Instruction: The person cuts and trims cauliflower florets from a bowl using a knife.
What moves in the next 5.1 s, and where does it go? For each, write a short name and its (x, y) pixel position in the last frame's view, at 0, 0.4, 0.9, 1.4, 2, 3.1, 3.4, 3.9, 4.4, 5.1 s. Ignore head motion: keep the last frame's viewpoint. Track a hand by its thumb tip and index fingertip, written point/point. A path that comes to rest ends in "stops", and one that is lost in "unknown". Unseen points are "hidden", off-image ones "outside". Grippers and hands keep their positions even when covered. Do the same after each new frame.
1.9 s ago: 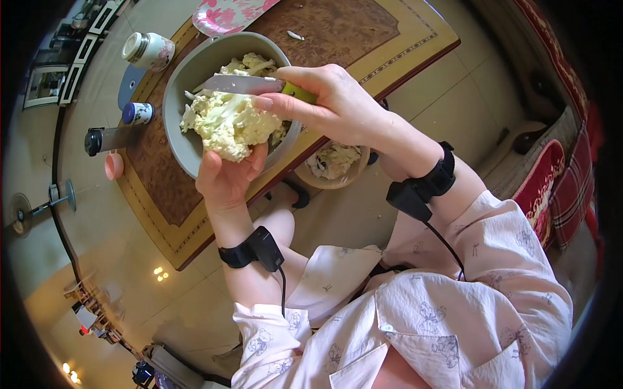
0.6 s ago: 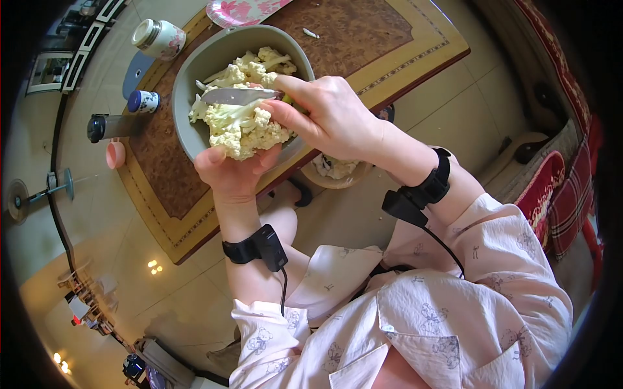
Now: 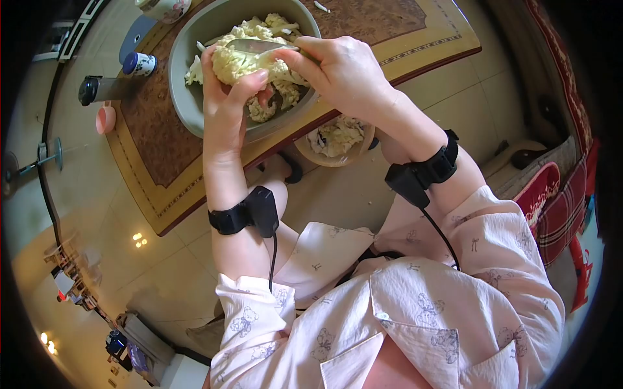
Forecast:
green-handled knife: (271, 48) (273, 39) (295, 52) (327, 117) (345, 17) (278, 53) (278, 53) (269, 58) (274, 43) (283, 44)
large cauliflower chunk: (243, 60) (240, 57) (226, 54) (242, 53) (242, 52) (232, 83) (230, 81) (235, 77) (241, 64) (265, 68)
left hand: (252, 69)/(248, 44) (264, 68)/(236, 38) (203, 68)/(226, 31) (218, 65)/(241, 19) (228, 60)/(248, 39) (265, 102)/(260, 70) (266, 96)/(261, 69) (271, 85)/(271, 62) (239, 59)/(253, 44) (240, 49)/(264, 42)
right hand: (278, 58)/(303, 66) (289, 53)/(291, 53) (325, 49)/(299, 58) (346, 127)/(346, 109) (310, 53)/(303, 42) (271, 86)/(300, 66) (269, 85)/(296, 64) (271, 78)/(300, 68) (274, 54)/(307, 64) (286, 52)/(322, 56)

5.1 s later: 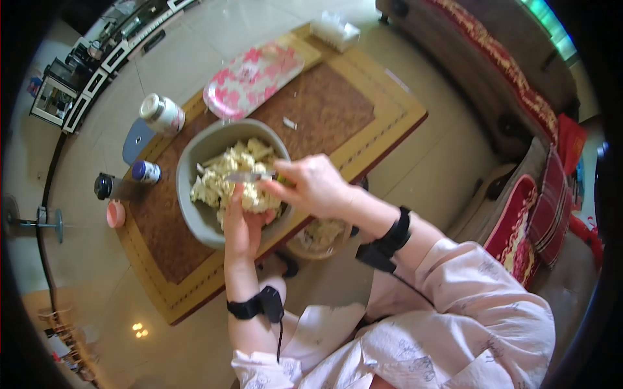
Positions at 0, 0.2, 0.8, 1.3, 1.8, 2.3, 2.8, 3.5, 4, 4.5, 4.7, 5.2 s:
green-handled knife: (263, 176) (259, 181) (254, 182) (285, 199) (305, 224) (267, 182) (265, 190) (278, 210) (316, 222) (250, 198) (239, 204) (238, 202)
large cauliflower chunk: (253, 194) (252, 193) (248, 194) (217, 194) (214, 197) (239, 199) (246, 206) (226, 187) (224, 193) (213, 205) stops
left hand: (233, 181)/(250, 171) (228, 186)/(248, 171) (222, 188)/(244, 172) (195, 190)/(227, 169) (180, 205)/(219, 171) (203, 196)/(243, 175) (232, 197)/(245, 184) (215, 185)/(222, 165) (195, 204)/(201, 162) (229, 212)/(200, 173) (221, 213)/(195, 177) (218, 206)/(199, 171)
right hand: (266, 182)/(292, 180) (263, 189)/(286, 181) (258, 192)/(278, 182) (290, 196)/(298, 196) (317, 239)/(325, 216) (265, 201)/(282, 189) (265, 205)/(282, 195) (283, 214)/(286, 212) (333, 226)/(333, 212) (263, 211)/(264, 200) (256, 210)/(253, 201) (252, 213)/(257, 201)

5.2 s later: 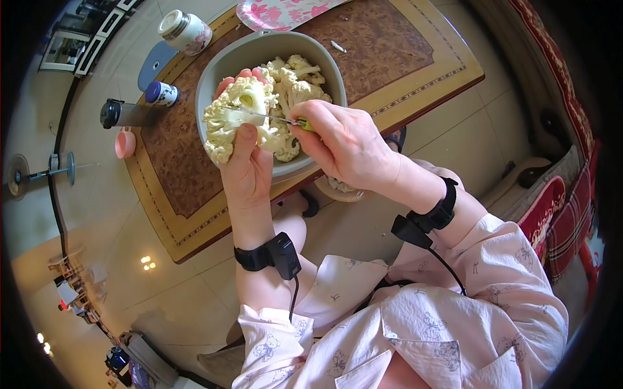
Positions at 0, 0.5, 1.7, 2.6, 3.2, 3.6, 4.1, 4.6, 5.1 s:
green-handled knife: (276, 119) (273, 114) (295, 75) (317, 67) (321, 67) (311, 75) (304, 79) (294, 87) (297, 80)
large cauliflower chunk: (238, 117) (247, 116) (248, 124) (242, 126) (245, 130) (245, 137) (243, 137) (250, 145) (245, 135)
long-stemmed cauliflower floret: hidden hidden (273, 93) (275, 90) (275, 104) (271, 104) (271, 99) (273, 111) (270, 100)
left hand: (251, 119)/(227, 77) (272, 122)/(244, 75) (268, 120)/(257, 84) (208, 119)/(234, 93) (255, 129)/(232, 103) (264, 145)/(224, 108) (259, 143)/(224, 108) (267, 153)/(229, 120) (263, 144)/(225, 115)
right hand: (293, 134)/(303, 119) (285, 131)/(297, 121) (273, 108)/(284, 88) (292, 98)/(282, 84) (297, 107)/(283, 64) (283, 118)/(271, 90) (280, 114)/(274, 94) (284, 128)/(274, 104) (281, 121)/(279, 100)

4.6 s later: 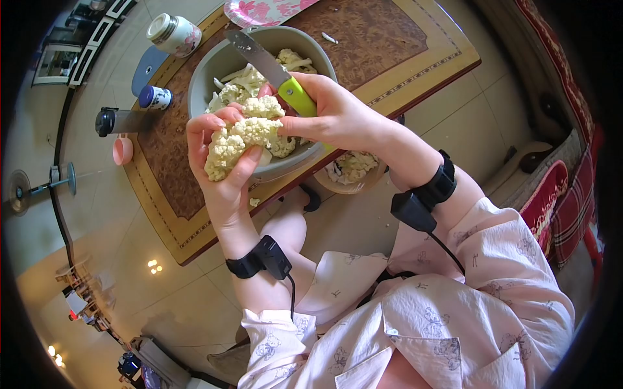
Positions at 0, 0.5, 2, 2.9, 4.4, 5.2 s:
green-handled knife: (282, 81) (285, 73) (307, 55) (269, 97) (254, 130) (252, 126)
large cauliflower chunk: (240, 143) (236, 133) (239, 136) (219, 118) stops
long-stemmed cauliflower floret: (263, 107) (259, 96) (268, 82) (281, 129) hidden hidden
left hand: (259, 150)/(218, 119) (254, 142)/(215, 115) (204, 116)/(226, 97) (192, 118)/(205, 93) (220, 138)/(188, 90) (224, 140)/(187, 88)
right hand: (274, 124)/(263, 100) (271, 116)/(268, 96) (274, 96)/(285, 73) (280, 129)/(286, 101) (276, 147)/(280, 126) (270, 145)/(281, 127)

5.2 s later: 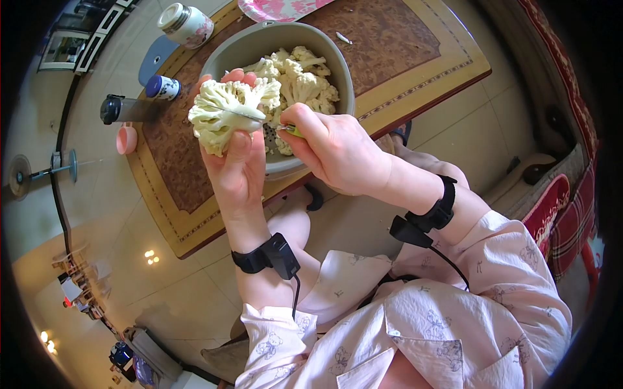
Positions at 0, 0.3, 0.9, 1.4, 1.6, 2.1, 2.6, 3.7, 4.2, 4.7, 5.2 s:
green-handled knife: (266, 122) (268, 116) (269, 106) (332, 50) (331, 52) (279, 94) (269, 139) (262, 113) (265, 110) (266, 109) (269, 103)
large cauliflower chunk: (229, 112) (237, 109) (238, 109) (226, 111) (224, 110) (239, 115) (235, 110) (242, 106) (246, 104) (248, 106) (251, 106)
left hand: (239, 134)/(200, 78) (257, 124)/(233, 69) (234, 110)/(244, 67) (204, 112)/(231, 76) (190, 118)/(221, 78) (193, 113)/(227, 77) (223, 136)/(233, 71) (233, 103)/(246, 72) (234, 98)/(256, 73) (248, 102)/(260, 83) (248, 97)/(266, 82)
right hand: (283, 142)/(295, 125) (279, 139)/(290, 122) (279, 127)/(295, 121) (319, 58)/(314, 65) (324, 60)/(314, 63) (297, 116)/(299, 96) (298, 149)/(295, 127) (288, 132)/(294, 115) (290, 128)/(295, 109) (294, 130)/(297, 112) (291, 128)/(285, 104)

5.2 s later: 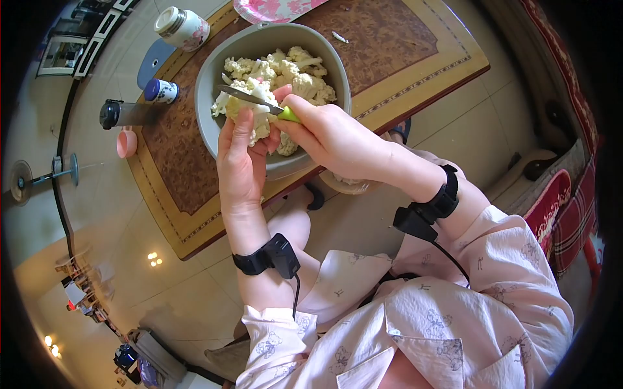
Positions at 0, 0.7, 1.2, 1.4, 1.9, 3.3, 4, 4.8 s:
green-handled knife: (265, 105) (296, 67) (320, 48) (315, 62) (295, 58) (287, 98) (284, 103) (276, 83)
large cauliflower chunk: (247, 108) (267, 116) (237, 124) (228, 116) (234, 121) (234, 147) (238, 145) (252, 138)
fan-shaped cauliflower floret: hidden hidden (280, 87) (282, 81) (296, 82) (254, 114) (256, 121) (253, 98)
left hand: (243, 99)/(262, 84) (265, 114)/(272, 98) (226, 116)/(240, 100) (210, 117)/(232, 98) (241, 120)/(234, 95) (261, 120)/(232, 108) (258, 125)/(238, 112) (255, 108)/(241, 101)
right hand: (287, 129)/(280, 105) (285, 95)/(287, 88) (308, 59)/(304, 70) (308, 62)/(296, 71) (313, 78)/(296, 88) (280, 122)/(316, 116) (277, 120)/(317, 130) (277, 92)/(293, 127)

